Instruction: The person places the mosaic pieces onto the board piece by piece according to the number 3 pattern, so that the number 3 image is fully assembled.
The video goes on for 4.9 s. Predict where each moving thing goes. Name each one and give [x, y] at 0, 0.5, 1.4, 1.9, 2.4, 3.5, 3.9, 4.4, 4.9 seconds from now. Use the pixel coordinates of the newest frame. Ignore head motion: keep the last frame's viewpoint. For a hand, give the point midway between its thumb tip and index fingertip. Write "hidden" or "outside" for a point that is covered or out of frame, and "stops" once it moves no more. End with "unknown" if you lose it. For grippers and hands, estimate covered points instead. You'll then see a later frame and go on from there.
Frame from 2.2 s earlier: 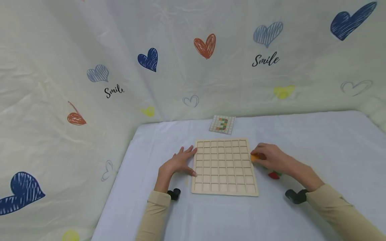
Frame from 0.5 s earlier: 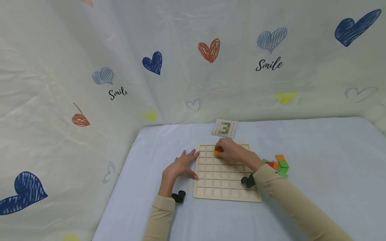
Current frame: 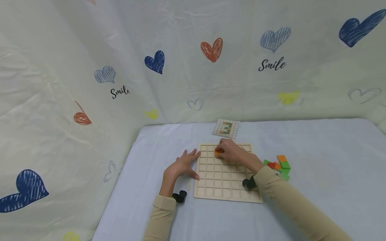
green square tile: [266, 162] [266, 162] [266, 162] [266, 162] [266, 162] [268, 163] [267, 163] [261, 159] [254, 159]
right hand: [221, 155] [221, 155] [236, 155] [253, 160] [266, 166] [273, 167] [270, 164] [269, 161] [260, 161]

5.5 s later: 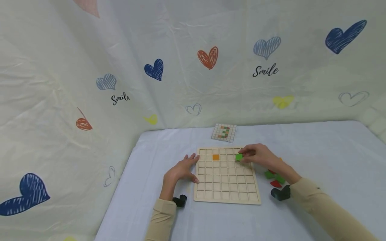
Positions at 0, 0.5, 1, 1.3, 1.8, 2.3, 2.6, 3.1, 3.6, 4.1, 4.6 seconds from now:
green square tile: [239, 157] [232, 157] [226, 157] stops
right hand: [245, 158] [238, 157] [232, 156] [230, 157] [229, 158] [231, 158] [236, 159] [249, 161] [265, 164] [276, 170] [275, 169]

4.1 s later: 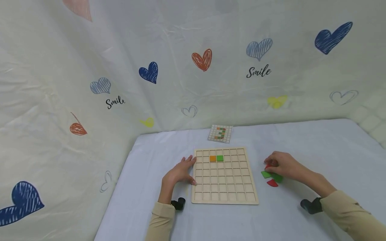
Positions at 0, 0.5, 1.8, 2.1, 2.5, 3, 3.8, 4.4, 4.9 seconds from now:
red quarter-circle tile: [268, 167] [267, 165] [252, 159] [248, 159] [243, 159] [237, 158] [228, 157] stops
right hand: [272, 169] [271, 167] [256, 160] [253, 158] [247, 157] [241, 157] [231, 156] stops

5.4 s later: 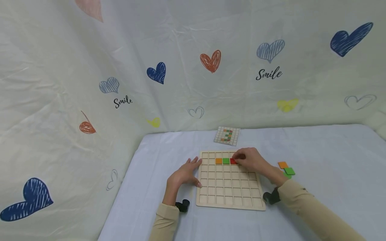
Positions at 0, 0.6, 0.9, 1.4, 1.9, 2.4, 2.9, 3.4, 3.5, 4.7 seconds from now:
green square tile: [274, 180] [274, 180] [274, 180] [274, 180] [274, 180] [274, 180] [273, 179] [271, 177] [271, 177] [258, 170]
right hand: [240, 160] [247, 162] [253, 164] [261, 169] [268, 174] [274, 179] [276, 183] [275, 179] [274, 179] [265, 172]

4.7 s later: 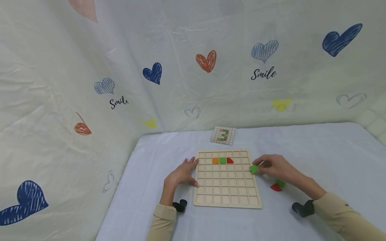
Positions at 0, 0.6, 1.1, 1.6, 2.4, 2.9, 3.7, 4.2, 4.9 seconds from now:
green square tile: [254, 169] [246, 168] [240, 167] [233, 166] stops
right hand: [261, 170] [253, 170] [246, 168] [240, 167] [237, 167] [241, 166] [258, 172] [266, 175] [276, 171]

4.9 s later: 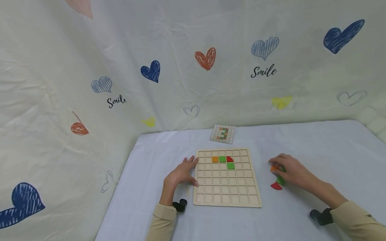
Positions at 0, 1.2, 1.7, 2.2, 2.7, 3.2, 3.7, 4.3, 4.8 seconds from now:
orange square tile: [274, 169] [268, 170] [268, 170] [265, 168] [261, 167] [253, 167] [246, 169] [238, 170] [233, 172]
right hand: [276, 170] [273, 168] [273, 169] [272, 169] [268, 169] [259, 169] [252, 170] [243, 171] [239, 173]

